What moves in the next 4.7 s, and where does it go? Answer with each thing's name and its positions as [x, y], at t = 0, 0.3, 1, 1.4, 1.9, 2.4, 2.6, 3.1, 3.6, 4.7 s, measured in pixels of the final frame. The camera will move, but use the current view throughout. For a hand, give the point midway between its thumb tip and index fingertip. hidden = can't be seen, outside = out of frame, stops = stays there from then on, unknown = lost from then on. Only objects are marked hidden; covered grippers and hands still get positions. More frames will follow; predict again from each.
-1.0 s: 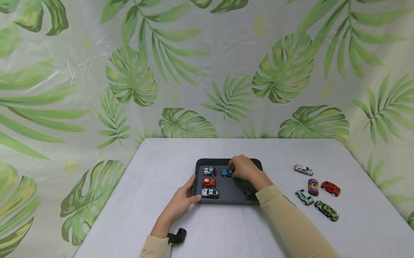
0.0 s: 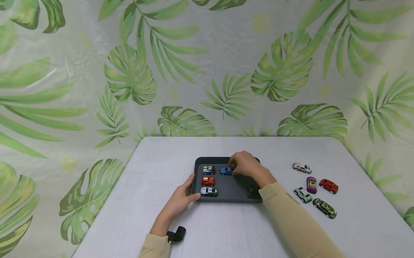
pink and white toy car: [301, 168] [301, 168] [301, 168] [301, 168] [301, 168] [302, 167] [302, 167] [303, 168] [302, 165] [286, 159]
right hand: [233, 168] [238, 163] [265, 158] [283, 157] [297, 159] [302, 164] [303, 166] [307, 169] [306, 165] [290, 161]

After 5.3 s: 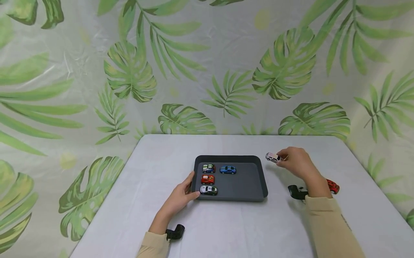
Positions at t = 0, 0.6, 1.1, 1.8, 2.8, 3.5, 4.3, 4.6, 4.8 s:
pink and white toy car: [274, 158] [258, 161] [245, 169] [229, 178] stops
right hand: [278, 159] [262, 162] [248, 169] [233, 177] [232, 179] [233, 180] [235, 176] [238, 172] [241, 170]

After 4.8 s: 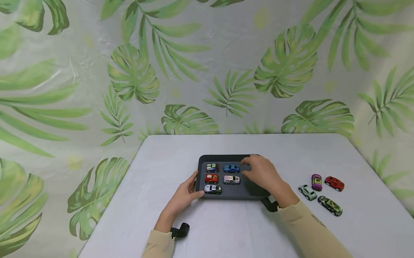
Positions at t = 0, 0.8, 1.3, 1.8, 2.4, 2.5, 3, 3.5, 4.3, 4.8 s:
mint green toy car: [308, 192] [308, 192] [308, 192] [308, 192] [308, 192] [308, 192] [309, 192] [306, 191] [302, 187] [291, 179]
right hand: [244, 168] [270, 170] [287, 176] [300, 185] [307, 191] [307, 191] [309, 192] [307, 191] [303, 188] [293, 179]

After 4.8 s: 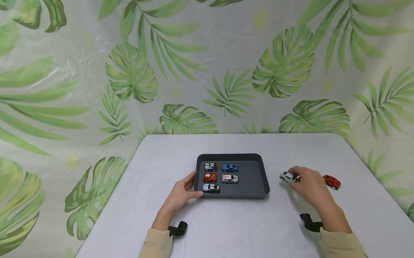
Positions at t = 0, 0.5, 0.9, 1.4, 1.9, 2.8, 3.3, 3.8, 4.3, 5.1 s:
mint green toy car: [289, 178] [274, 173] [259, 177] [243, 181] [237, 185] [233, 188] stops
right hand: [290, 178] [276, 174] [260, 177] [245, 182] [239, 185] [236, 186] [237, 184] [248, 174] [257, 169] [282, 171]

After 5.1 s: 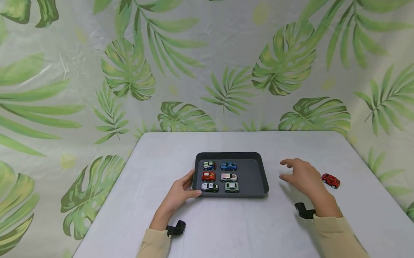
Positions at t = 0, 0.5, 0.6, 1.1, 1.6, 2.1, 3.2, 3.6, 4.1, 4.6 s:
purple and yellow toy car: [313, 179] [313, 179] [313, 179] [313, 178] [310, 178] [298, 177] [286, 168] [280, 163] [268, 158] [256, 158]
right hand: [281, 170] [300, 174] [304, 175] [310, 179] [306, 179] [297, 178] [289, 169] [282, 163] [270, 159] [258, 158]

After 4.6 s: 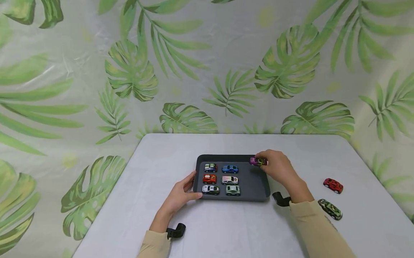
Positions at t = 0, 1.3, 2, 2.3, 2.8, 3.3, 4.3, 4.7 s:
purple and yellow toy car: [258, 161] [250, 167] stops
right hand: [260, 161] [254, 164] [255, 171] [255, 173] [257, 166] [274, 165] [318, 175] [328, 179]

